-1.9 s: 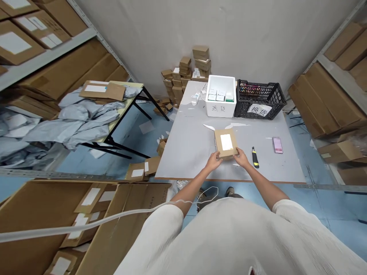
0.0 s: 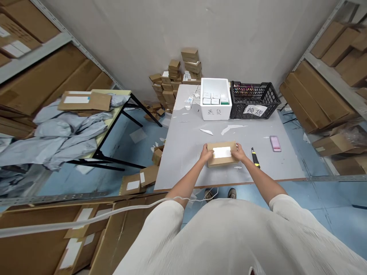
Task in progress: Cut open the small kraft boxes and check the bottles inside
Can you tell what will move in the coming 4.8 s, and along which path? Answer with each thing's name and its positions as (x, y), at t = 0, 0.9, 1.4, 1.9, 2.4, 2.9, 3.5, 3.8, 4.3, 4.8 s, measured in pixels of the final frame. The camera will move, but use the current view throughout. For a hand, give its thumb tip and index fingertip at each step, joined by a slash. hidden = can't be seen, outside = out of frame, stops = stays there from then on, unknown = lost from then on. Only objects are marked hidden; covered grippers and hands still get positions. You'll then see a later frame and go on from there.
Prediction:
small kraft box with white labels: (222, 154) (223, 156) (224, 153) (224, 154) (223, 157) (223, 158) (224, 152) (223, 153) (227, 150) (221, 145)
left hand: (212, 151)/(208, 142) (210, 155)/(209, 151) (212, 155)/(208, 147) (210, 154)/(211, 152) (211, 161)/(211, 156) (213, 158)/(207, 148) (210, 153)/(208, 150) (211, 155)/(210, 150) (216, 155)/(216, 151) (225, 149)/(226, 143)
right hand: (232, 151)/(235, 144) (235, 155)/(235, 152) (236, 155)/(236, 150) (239, 154)/(238, 153) (237, 162)/(236, 156) (235, 158)/(238, 149) (238, 151)/(238, 149) (237, 154)/(237, 151) (241, 152)/(241, 145) (228, 148)/(228, 144)

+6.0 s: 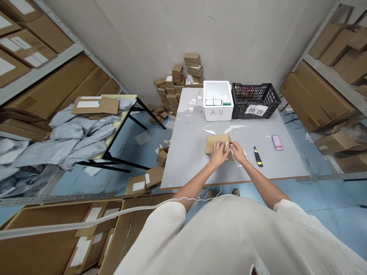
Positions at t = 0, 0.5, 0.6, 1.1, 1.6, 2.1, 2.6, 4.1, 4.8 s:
small kraft box with white labels: (217, 145) (212, 147) (211, 147) (219, 152) (228, 152) (226, 152) (223, 152) (227, 150) (228, 150)
black and yellow utility knife: (257, 157) (257, 157) (257, 157) (257, 157) (257, 157) (255, 154) (253, 154) (225, 148) (225, 146)
left hand: (229, 150)/(227, 144) (203, 148)/(202, 141) (201, 149)/(199, 142) (205, 154)/(206, 150) (216, 156)/(215, 148) (221, 161)/(223, 154) (219, 164)/(221, 155) stops
right hand: (231, 143)/(228, 141) (223, 154)/(224, 148) (223, 153)/(223, 148) (231, 153)/(231, 149) (244, 154)/(243, 150) (253, 159)/(253, 156) (253, 161)/(253, 158) (229, 149)/(226, 149) (230, 147)/(228, 147)

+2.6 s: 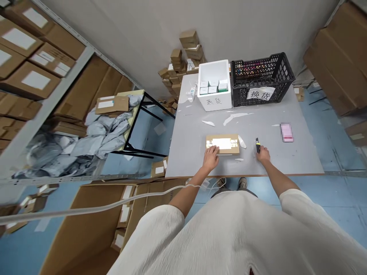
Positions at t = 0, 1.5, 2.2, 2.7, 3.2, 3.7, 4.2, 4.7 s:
black and yellow utility knife: (258, 146) (221, 141) (220, 139) (221, 140) (220, 139) (224, 139) (226, 140) (237, 140)
right hand: (257, 153)/(259, 149) (227, 142)/(225, 141) (227, 140)/(227, 140) (227, 140)/(227, 140) (227, 140)/(227, 141) (231, 140)/(230, 141) (235, 141)/(232, 141) (244, 141)/(240, 141)

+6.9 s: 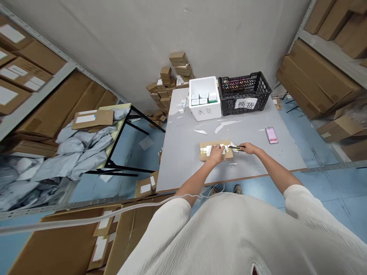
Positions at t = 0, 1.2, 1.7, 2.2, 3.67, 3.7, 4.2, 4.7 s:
black and yellow utility knife: (237, 147) (238, 150) (239, 149) (240, 149) (226, 144) (226, 146) (229, 139) (230, 141)
left hand: (223, 160)/(224, 150) (222, 148)/(224, 142) (222, 148)/(224, 140) (222, 149)/(224, 140) (210, 151)/(210, 148) (210, 151)/(210, 147) (226, 154)/(218, 143) unknown
right hand: (240, 148)/(238, 149) (241, 152)/(238, 148) (241, 151)/(238, 147) (241, 151)/(238, 147) (227, 148)/(228, 146) (227, 148)/(227, 147) (229, 143)/(230, 142) (229, 143)/(231, 143)

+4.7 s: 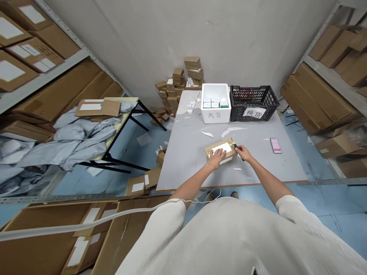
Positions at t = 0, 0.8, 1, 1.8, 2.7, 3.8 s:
black and yellow utility knife: (236, 147) (241, 152) (240, 153) (243, 160) (239, 157) (243, 153)
right hand: (236, 148)/(237, 149) (242, 156)/(242, 155) (243, 154)/(241, 154) (241, 161)/(243, 161) (241, 160)/(238, 155) (245, 156)/(244, 151)

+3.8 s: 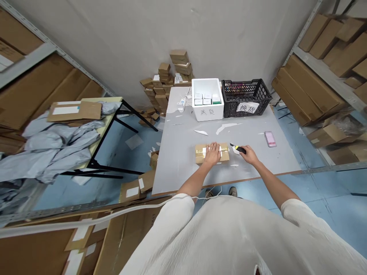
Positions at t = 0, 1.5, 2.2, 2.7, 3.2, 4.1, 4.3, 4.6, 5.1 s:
small kraft box with white labels: (212, 153) (217, 147) (218, 148) (218, 156) (217, 148) stops
black and yellow utility knife: (239, 148) (234, 146) (234, 147) (236, 143) (227, 143) (213, 146) (213, 146) (213, 146) (218, 146)
left hand: (219, 152)/(220, 144) (206, 157)/(203, 149) (208, 159)/(205, 152) (206, 156)/(201, 151) (205, 158)/(209, 152) (207, 159)/(212, 152) stops
right hand: (241, 152)/(240, 147) (232, 149)/(234, 147) (232, 150)/(233, 149) (234, 146)/(235, 144) (229, 145)/(227, 143) (217, 147)/(216, 148) (215, 148)/(215, 148) (216, 147)/(215, 148) (219, 147)/(219, 148)

